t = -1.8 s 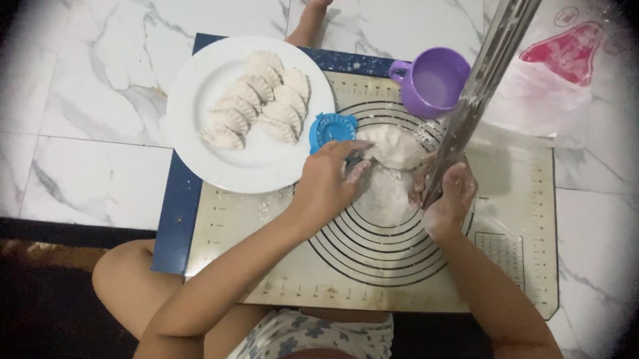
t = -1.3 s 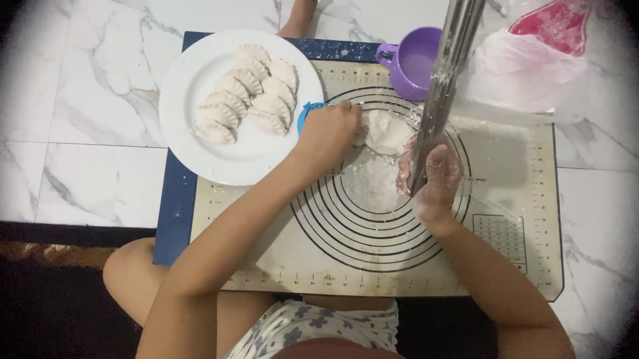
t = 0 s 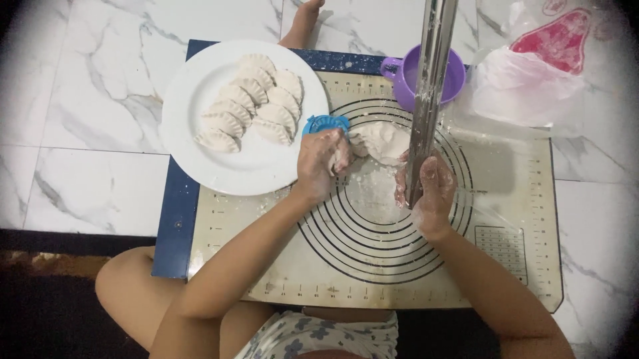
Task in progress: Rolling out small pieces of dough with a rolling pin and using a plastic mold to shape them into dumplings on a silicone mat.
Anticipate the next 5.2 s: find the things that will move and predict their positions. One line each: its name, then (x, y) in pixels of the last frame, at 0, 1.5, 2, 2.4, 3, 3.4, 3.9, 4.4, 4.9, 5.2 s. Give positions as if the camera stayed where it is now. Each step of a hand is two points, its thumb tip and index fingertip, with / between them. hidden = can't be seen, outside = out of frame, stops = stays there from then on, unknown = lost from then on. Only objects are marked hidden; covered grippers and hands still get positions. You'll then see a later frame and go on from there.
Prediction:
metal rolling pin: (427, 98) (414, 95) (426, 97) (440, 107) (422, 113) (431, 117) (440, 112) (448, 106) (443, 108) (440, 105)
small piece of dough: (336, 157) (341, 151) (341, 165) (365, 201) (357, 214) (350, 223) (361, 216) (333, 176) (344, 189) (348, 195)
left hand: (335, 134)/(344, 163) (355, 138)/(366, 119) (346, 133)/(342, 183) (372, 162)/(375, 193) (381, 225)/(385, 187) (369, 246)/(376, 211) (370, 232)/(369, 214) (326, 139)/(330, 178) (335, 153)/(340, 201) (355, 178)/(369, 165)
right hand: (433, 158)/(402, 161) (424, 158)/(400, 172) (432, 159)/(405, 162) (440, 153)/(411, 159) (432, 165)/(404, 159) (440, 169)/(411, 172) (449, 162)/(416, 157) (452, 152)/(421, 156) (447, 156)/(416, 155) (444, 157)/(412, 157)

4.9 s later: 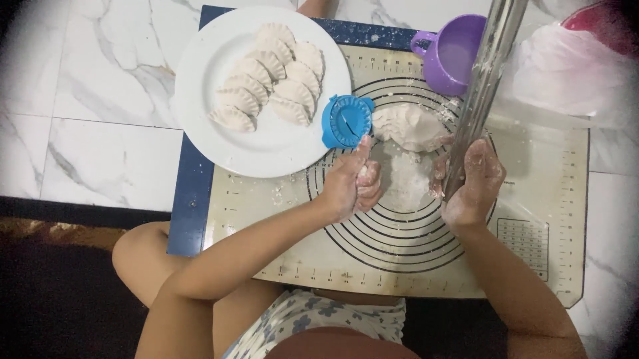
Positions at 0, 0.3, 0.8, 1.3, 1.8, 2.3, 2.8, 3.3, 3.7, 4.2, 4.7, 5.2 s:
metal rolling pin: (482, 90) (480, 86) (481, 85) (481, 86) (371, 223) (378, 203) (375, 220) (375, 193) (375, 199) (373, 224) (375, 194) (374, 202)
small piece of dough: (364, 175) (368, 180) (369, 191) (371, 201) (372, 211) stops
left hand: (358, 136)/(360, 186) (378, 163)/(393, 149) (397, 210)/(423, 184) (426, 252)/(431, 184) (358, 200)/(331, 140) (365, 175)/(342, 116) (355, 206)/(329, 148) (358, 155)/(332, 105) (357, 176)/(338, 126) (354, 221)/(328, 165) (367, 174)/(336, 115) (362, 196)/(334, 134)
right hand: (482, 144)/(446, 142) (479, 145)/(441, 143) (481, 147)/(449, 150) (475, 143)/(442, 151) (403, 235)/(416, 210) (416, 198)/(430, 139) (402, 225)/(427, 175) (409, 172)/(436, 120) (406, 183)/(424, 137) (404, 226)/(427, 181) (403, 172)/(425, 124) (407, 188)/(425, 141)

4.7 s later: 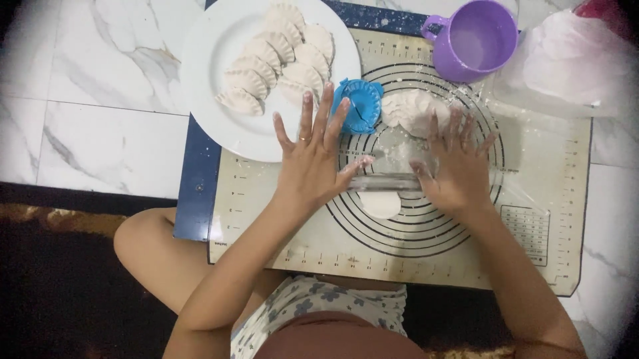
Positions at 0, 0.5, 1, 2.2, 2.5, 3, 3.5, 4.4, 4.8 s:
metal rolling pin: (381, 182) (381, 189) (379, 204) (380, 196) (379, 210) (381, 183) (380, 209) (377, 201) (376, 205)
left hand: (375, 161)/(346, 101) (369, 184)/(343, 120) (369, 208)/(338, 141) (370, 195)/(335, 127) (368, 219)/(330, 150) (371, 168)/(341, 102) (367, 218)/(331, 149) (362, 199)/(321, 135) (363, 210)/(323, 143)
right hand: (410, 161)/(433, 112) (413, 177)/(433, 129) (412, 196)/(445, 151) (416, 184)/(442, 137) (410, 211)/(443, 167) (409, 160)/(444, 112) (409, 212)/(441, 166) (415, 195)/(425, 154) (412, 209)/(427, 165)

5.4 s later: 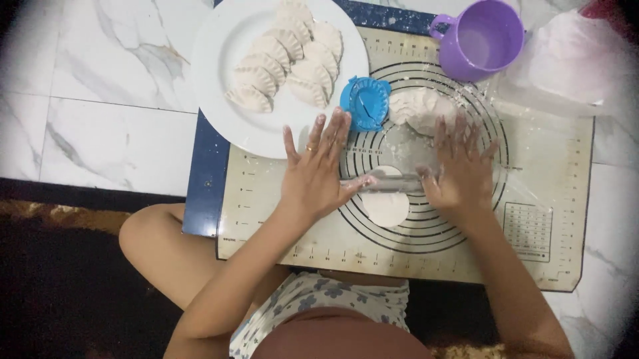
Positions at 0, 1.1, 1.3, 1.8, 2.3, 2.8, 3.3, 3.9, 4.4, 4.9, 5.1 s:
metal rolling pin: (386, 183) (422, 160) (419, 151) (405, 151) (397, 156) (391, 166) (397, 162) (406, 143) (402, 140) (401, 139) (401, 135)
clear plastic knife: (526, 190) hidden hidden (499, 175) (450, 164) (423, 164) (436, 161) (407, 183) (415, 188) stops
left hand: (373, 180)/(347, 120) (386, 179)/(391, 166) (392, 161)/(387, 182) (381, 167)/(384, 161) (378, 183)/(384, 152) (378, 181)/(386, 166) (375, 172)/(385, 164) (376, 161)/(384, 149) (377, 159)/(384, 147) (377, 160)/(384, 145) (377, 157)/(382, 142)
right hand: (418, 167)/(441, 118) (560, 145)/(564, 131) (486, 170)/(519, 149) (478, 175)/(490, 170) (454, 168)/(453, 166) (430, 162)/(436, 170) (444, 162)/(443, 172) (401, 190)/(419, 185) (425, 196)/(440, 194) (418, 198)/(433, 198) (420, 191)/(429, 193)

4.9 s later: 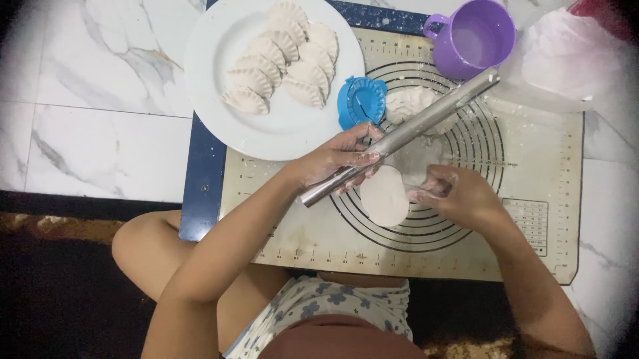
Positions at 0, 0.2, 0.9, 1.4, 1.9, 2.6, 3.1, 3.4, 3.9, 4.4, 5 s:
metal rolling pin: (400, 138) (400, 132) (399, 133) (406, 145) (416, 141) (428, 139) (437, 142) stops
small piece of dough: (384, 196) (384, 196) (384, 196) (384, 196) (384, 196) (384, 196) (384, 196) (384, 196) (382, 197) (384, 202) (353, 140)
clear plastic knife: (411, 188) (411, 184) (407, 184) (452, 202) (470, 201) (442, 189) (434, 178) (420, 176) (413, 188) (412, 202) (429, 168)
left hand: (376, 159)/(383, 144) (377, 156)/(381, 140) (376, 156)/(379, 139) (384, 172)/(393, 149) (375, 157)/(414, 131) (404, 155)/(428, 134) (404, 144)/(420, 123) (395, 203)/(398, 152) (386, 195)/(379, 167) (383, 189)/(379, 173) (344, 124)/(346, 120)
right hand: (417, 197)/(431, 196) (418, 189)/(427, 191) (397, 200)/(411, 176) (464, 213)/(456, 202) (483, 211)/(473, 205) (456, 198)/(459, 188) (444, 190)/(446, 180) (424, 190)/(432, 178) (424, 200)/(421, 189) (414, 212)/(407, 210) (423, 177)/(428, 167)

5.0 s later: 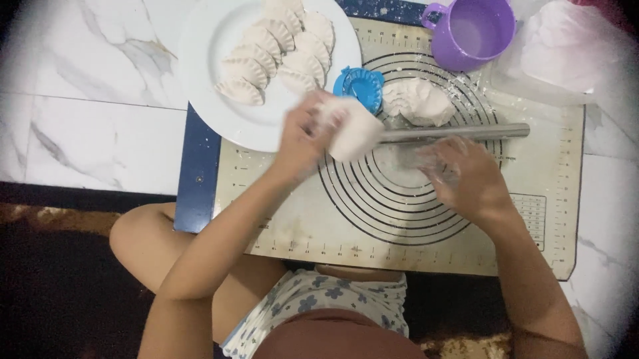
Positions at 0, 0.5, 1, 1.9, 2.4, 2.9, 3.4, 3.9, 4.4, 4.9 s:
blue plastic dumpling mold: (359, 87) (353, 95) (361, 122) (361, 196) (361, 196) (367, 192) (395, 164) (390, 117) (375, 108) (399, 106)
small piece of dough: (350, 129) (294, 86) (298, 89) (375, 162) (360, 188) (359, 184) (384, 167) (384, 124) (382, 130) (405, 125)
clear plastic knife: (427, 160) (459, 176) stops
left hand: (341, 113)/(343, 109) (290, 78)/(282, 66) (300, 82)/(290, 69) (364, 170)/(355, 156) (346, 204)/(329, 193) (350, 199)/(327, 178) (374, 165)/(362, 145) (363, 113)/(366, 119) (362, 116)/(367, 125) (367, 129)/(383, 92)
right hand: (422, 168)/(427, 158) (352, 127)/(359, 109) (380, 154)/(376, 143) (388, 163)/(386, 159) (372, 172)/(371, 160) (368, 182)/(378, 158) (383, 159)/(393, 137) (392, 120)/(400, 103) (398, 121)/(399, 110) (417, 114)/(418, 102)

